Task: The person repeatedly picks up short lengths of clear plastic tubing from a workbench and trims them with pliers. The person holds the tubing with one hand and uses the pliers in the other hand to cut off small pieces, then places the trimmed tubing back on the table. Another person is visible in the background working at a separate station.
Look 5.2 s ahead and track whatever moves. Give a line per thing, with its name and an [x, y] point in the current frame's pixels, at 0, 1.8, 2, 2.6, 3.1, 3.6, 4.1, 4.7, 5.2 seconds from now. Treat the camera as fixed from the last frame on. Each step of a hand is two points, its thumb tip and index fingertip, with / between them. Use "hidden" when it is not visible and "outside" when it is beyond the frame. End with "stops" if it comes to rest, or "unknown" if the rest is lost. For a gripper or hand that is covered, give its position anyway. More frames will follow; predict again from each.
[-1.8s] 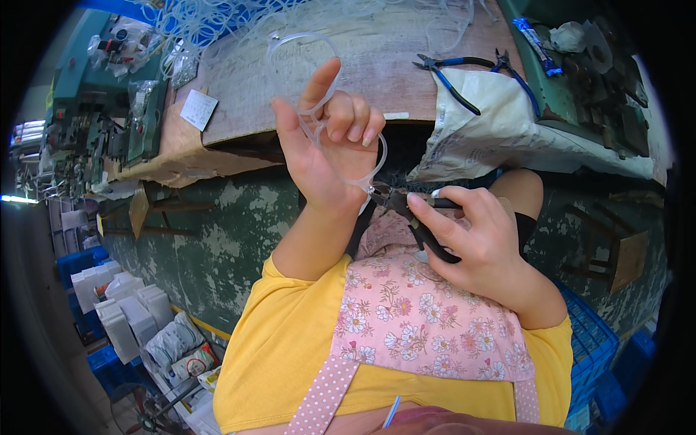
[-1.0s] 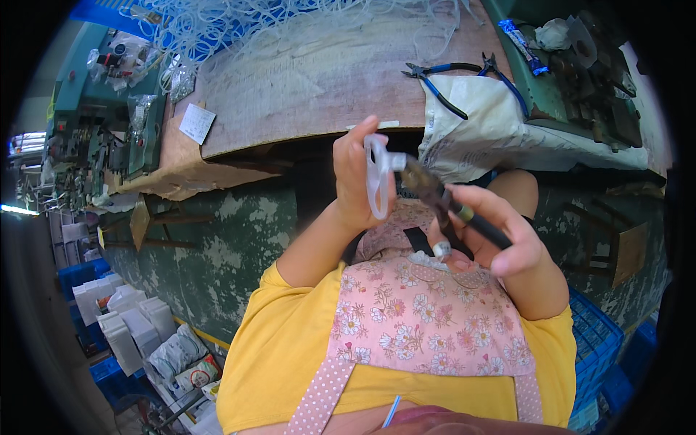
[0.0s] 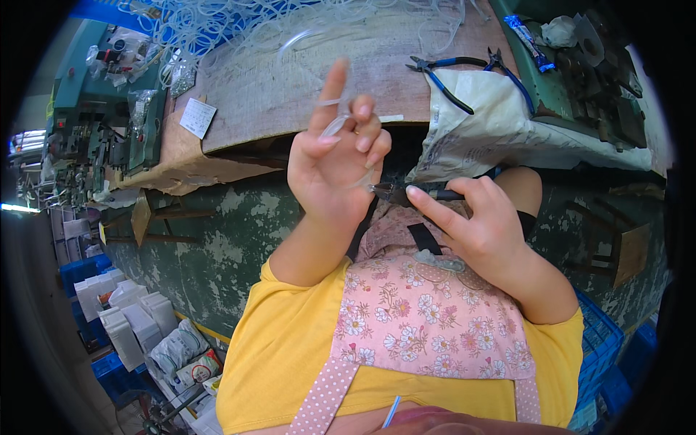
black-handled cutting pliers: [413, 198] [460, 183] [462, 164] [417, 207] [421, 199] [421, 210] [462, 238] [478, 161] [417, 208]
clear plastic eyeglass frame: hidden hidden [316, 66] [321, 112] [356, 107] [326, 126] [436, 144] [354, 120] [315, 126]
left hand: [317, 139]/[338, 64] [335, 37]/[323, 6] [313, 51]/[323, 30] [271, 104]/[314, 44] [310, 80]/[375, 42] [261, 127]/[319, 38] [390, 195]/[347, 106] [355, 113]/[349, 63] [262, 122]/[302, 57]
right hand: [450, 220]/[413, 195] [461, 224]/[450, 172] [452, 211]/[446, 151] [440, 245]/[414, 198] [457, 220]/[425, 194] [446, 241]/[424, 201] [521, 288]/[439, 208] [497, 235]/[462, 146] [446, 240]/[424, 196]

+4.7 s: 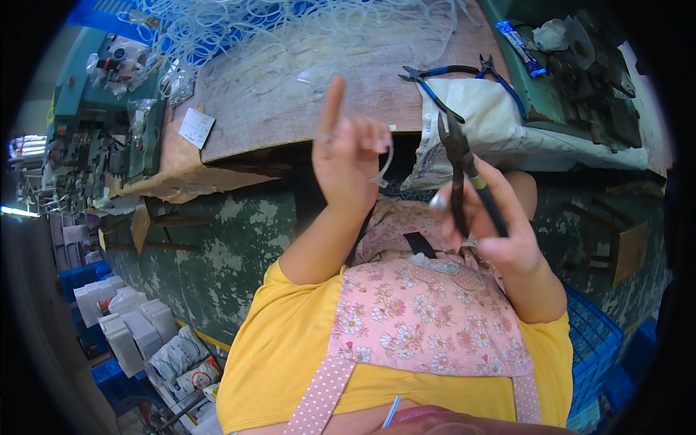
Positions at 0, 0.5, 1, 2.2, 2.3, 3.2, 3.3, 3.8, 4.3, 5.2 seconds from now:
black-handled cutting pliers: [467, 170] [409, 217] [438, 155] [432, 160] [479, 154] [452, 119] [451, 120] [459, 111] [498, 116] [498, 104]
clear plastic eyeglass frame: [346, 133] [308, 139] [376, 266] [352, 253] [350, 176] [428, 265] [427, 265] [421, 230] hidden hidden
left hand: [347, 126]/[341, 76] [257, 136]/[295, 73] [384, 329]/[235, 276] [375, 331]/[280, 173] [335, 234]/[360, 105] [399, 193]/[470, 204] [408, 195]/[478, 200] [413, 193]/[463, 188] [351, 65]/[342, 44] [345, 94]/[377, 86]
right hand: [486, 242]/[451, 156] [439, 246]/[415, 205] [463, 233]/[398, 154] [446, 218]/[407, 159] [448, 182]/[442, 137] [450, 155]/[401, 127] [450, 155]/[400, 128] [451, 136]/[430, 111] [486, 140]/[468, 114] [477, 122]/[466, 90]

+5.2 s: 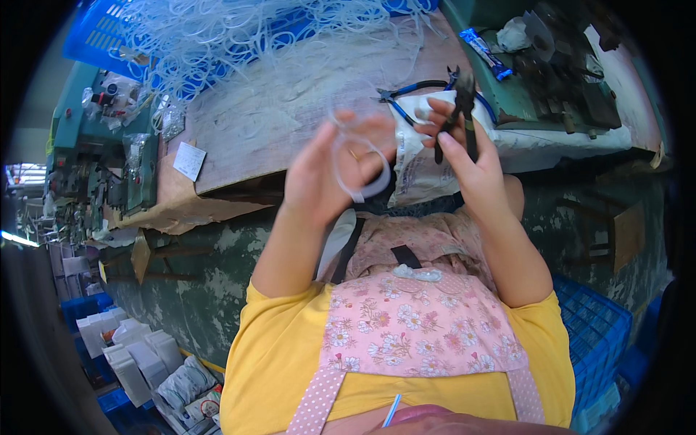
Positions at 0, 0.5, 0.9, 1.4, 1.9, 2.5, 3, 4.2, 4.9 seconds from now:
black-handled cutting pliers: [461, 113] [422, 135] [421, 140] [432, 135] [409, 177] [406, 179] [402, 169] [378, 241] [389, 246]
clear plastic eyeglass frame: [352, 139] [391, 246] [389, 256] [335, 209] [364, 272] [376, 285] [302, 164] [331, 225] [336, 235]
left hand: [318, 124]/[346, 113] [357, 231]/[439, 191] [340, 242]/[438, 198] [300, 243]/[347, 179] [430, 268]/[395, 270] [437, 268]/[410, 276] [265, 181]/[277, 116] [246, 254]/[364, 206] [253, 268]/[366, 219]
right hand: [441, 134]/[429, 104] [415, 165]/[383, 148] [413, 172]/[380, 156] [417, 157]/[392, 139] [396, 209]/[368, 194] [396, 211]/[367, 199] [394, 190]/[380, 174] [418, 261]/[376, 229] [421, 257]/[377, 227]

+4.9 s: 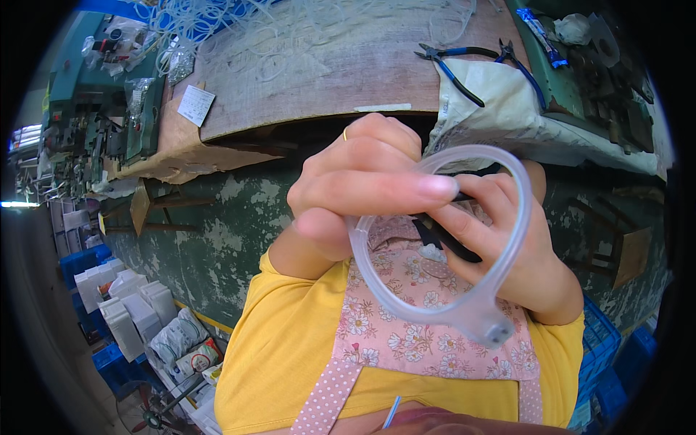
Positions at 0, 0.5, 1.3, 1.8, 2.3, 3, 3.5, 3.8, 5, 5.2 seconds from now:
black-handled cutting pliers: [431, 223] [432, 228] [417, 200] [421, 200] [501, 135] [417, 193] [420, 186] [469, 186] [435, 174] [421, 195]
clear plastic eyeglass frame: [405, 212] [415, 219] [303, 103] [391, 121] [320, 94] [293, 115] [340, 88] [349, 86] hidden hidden
clear plastic eyeglass frame: hidden hidden hidden hidden hidden hidden hidden hidden [337, 70] [327, 97]
left hand: [274, 248]/[441, 194] [293, 253]/[449, 194] [248, 109]/[291, 78] [303, 82]/[386, 64] [331, 127]/[297, 70] [274, 147]/[262, 65] [310, 112]/[347, 52] [319, 98]/[364, 53] [296, 57]/[334, 42] [268, 93]/[322, 70]
right hand: [460, 240]/[424, 199] [462, 245]/[423, 205] [444, 228]/[420, 188] [451, 218]/[420, 185] [491, 230]/[466, 121] [452, 222]/[419, 181] [461, 212]/[421, 183] [460, 221]/[458, 166] [440, 227]/[443, 149] [443, 233]/[423, 182]

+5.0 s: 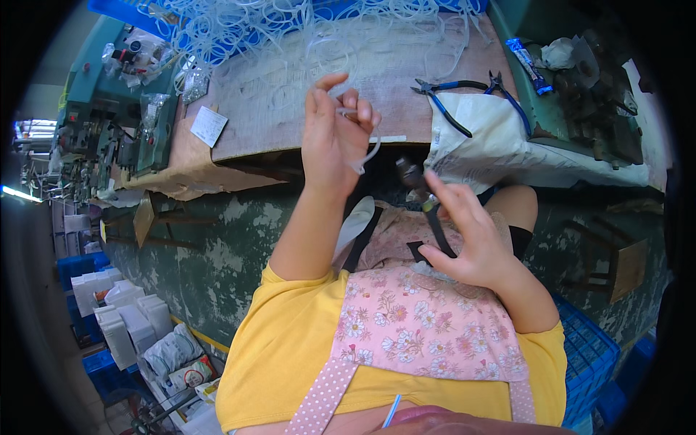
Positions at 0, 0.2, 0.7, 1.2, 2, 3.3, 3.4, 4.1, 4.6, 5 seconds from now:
black-handled cutting pliers: [424, 199] [412, 217] [410, 227] [463, 193] [410, 215] [417, 234] [418, 233] [419, 212] [411, 224] [454, 217]
clear plastic eyeglass frame: [340, 107] [331, 130] [390, 146] [336, 133] [314, 144] hidden hidden hidden hidden hidden
clear plastic eyeglass frame: hidden hidden hidden hidden hidden hidden hidden [338, 120] [386, 147] [398, 195]
left hand: [306, 93]/[338, 81] [281, 125]/[328, 107] [319, 125]/[379, 98] [350, 169]/[321, 100] [307, 177]/[296, 99] [359, 46]/[360, 34] [357, 48]/[358, 37] [304, 112]/[327, 104] [328, 119]/[393, 111] [422, 198]/[372, 158]
right hand: [429, 246]/[430, 176] [432, 252]/[412, 205] [438, 257]/[409, 218] [458, 255]/[454, 174] [436, 248]/[408, 210] [433, 268]/[416, 225] [434, 267]/[419, 223] [437, 248]/[422, 203] [438, 255]/[412, 217] [495, 287]/[438, 203]

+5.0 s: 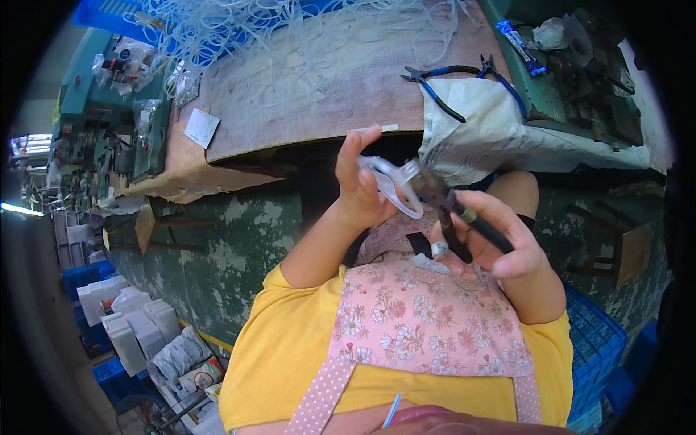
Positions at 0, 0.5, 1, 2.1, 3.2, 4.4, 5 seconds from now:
black-handled cutting pliers: [448, 204] [411, 209] [408, 206] [439, 128] [450, 138] [478, 119] [468, 126]
clear plastic eyeglass frame: [389, 185] [309, 137] [313, 139] [426, 230] [449, 264] [434, 233] [445, 238]
left hand: [416, 187]/[358, 147] [297, 175]/[286, 103] [308, 173]/[298, 105] [458, 261]/[439, 205] [452, 254]/[462, 238] [423, 187]/[467, 247] [430, 198]/[488, 237]
right hand: [495, 277]/[431, 191] [434, 247]/[409, 203] [439, 234]/[406, 200] [442, 181]/[408, 140] [453, 181]/[415, 156] [456, 173]/[436, 125] [455, 183]/[430, 139]

